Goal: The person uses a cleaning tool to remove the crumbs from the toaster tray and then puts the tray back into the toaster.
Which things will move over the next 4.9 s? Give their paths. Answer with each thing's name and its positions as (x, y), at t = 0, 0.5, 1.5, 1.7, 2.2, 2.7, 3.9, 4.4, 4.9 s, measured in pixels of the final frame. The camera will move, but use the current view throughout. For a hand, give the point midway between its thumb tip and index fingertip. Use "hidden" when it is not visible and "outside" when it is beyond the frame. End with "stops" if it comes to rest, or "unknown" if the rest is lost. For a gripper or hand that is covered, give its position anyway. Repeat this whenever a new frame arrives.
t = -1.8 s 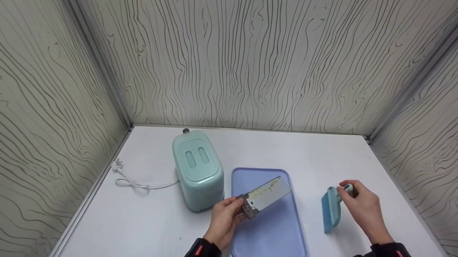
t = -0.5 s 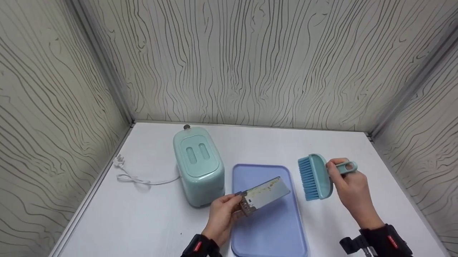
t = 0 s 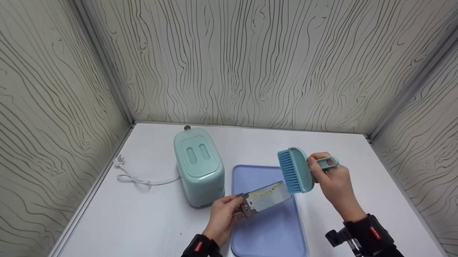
metal crumb tray: (266, 198) (266, 202) (268, 205) (268, 206) (266, 205) (265, 204) (263, 204) (264, 205) (264, 208)
teal hand brush: (300, 170) (275, 174) (260, 179) (265, 179) (281, 175) (293, 173) (292, 170) (272, 173) (260, 182)
right hand: (315, 166) (289, 171) (273, 173) (277, 172) (292, 168) (302, 166) (306, 164) (288, 166) (276, 172)

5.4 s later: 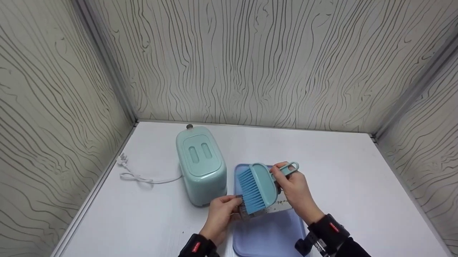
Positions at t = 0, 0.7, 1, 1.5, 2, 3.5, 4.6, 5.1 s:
metal crumb tray: (268, 209) (257, 210) (259, 206) (259, 205) (257, 204) (254, 203) (248, 204) (236, 207)
teal hand brush: (262, 186) (273, 184) (279, 183) (286, 182) (292, 183) (296, 186) (270, 184) (259, 194)
right hand: (277, 176) (286, 175) (291, 175) (299, 174) (305, 175) (307, 176) (285, 175) (274, 183)

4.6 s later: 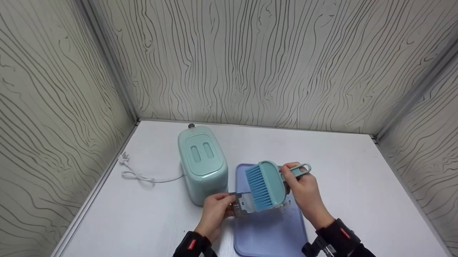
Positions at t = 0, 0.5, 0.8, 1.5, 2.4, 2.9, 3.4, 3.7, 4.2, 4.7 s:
metal crumb tray: (249, 203) (238, 207) (239, 206) (250, 203) (253, 201) stops
teal hand brush: (271, 183) (261, 193) (262, 194) (276, 193) (293, 193) (292, 192) (296, 193) (297, 193) (301, 186) (290, 181)
right hand: (287, 175) (275, 183) (277, 184) (291, 183) (307, 185) (306, 186) (310, 187) (311, 187) (316, 182) (308, 184)

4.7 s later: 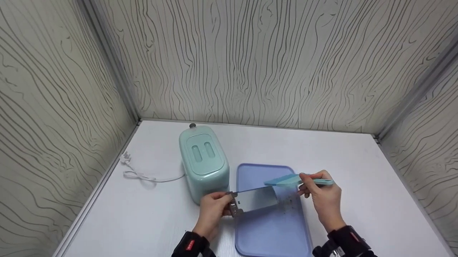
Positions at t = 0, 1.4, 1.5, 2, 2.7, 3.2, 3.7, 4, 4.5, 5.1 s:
teal hand brush: (291, 181) (295, 198) (296, 199) (297, 199) (301, 192) (294, 177) (265, 174) (257, 178) (266, 180) (285, 180)
right hand: (310, 183) (316, 195) (317, 196) (318, 197) (320, 189) (314, 174) (285, 169) (275, 172) (283, 174) (301, 175)

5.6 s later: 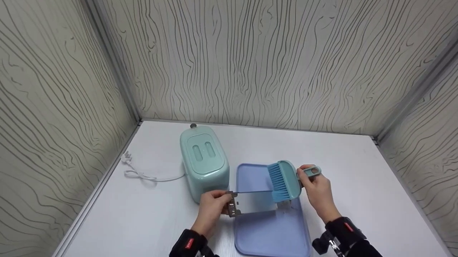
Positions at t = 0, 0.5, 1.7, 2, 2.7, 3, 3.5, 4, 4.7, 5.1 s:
metal crumb tray: (253, 203) (253, 201) (258, 201) (259, 203) (262, 207) (252, 204) (256, 202) stops
teal hand brush: (288, 179) (294, 181) (284, 172) (275, 175) (264, 182) (272, 183) (289, 184) (295, 185) (300, 186) (301, 182)
right hand: (304, 176) (309, 177) (304, 169) (296, 172) (282, 176) (290, 178) (307, 180) (311, 181) (317, 182) (319, 179)

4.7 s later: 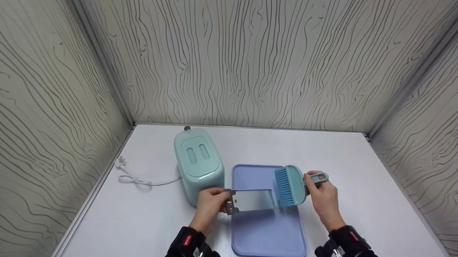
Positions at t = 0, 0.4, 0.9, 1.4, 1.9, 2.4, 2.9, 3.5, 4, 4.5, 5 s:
metal crumb tray: (250, 201) (252, 200) (244, 201) (234, 207) (242, 201) (249, 200) stops
teal hand brush: (295, 185) (296, 181) (270, 188) (260, 194) (270, 194) (286, 194) (295, 196) (297, 195) (301, 191) (289, 187) (287, 195)
right hand: (311, 181) (313, 178) (290, 181) (279, 185) (288, 187) (304, 188) (312, 190) (314, 189) (321, 190) (311, 191) (310, 196)

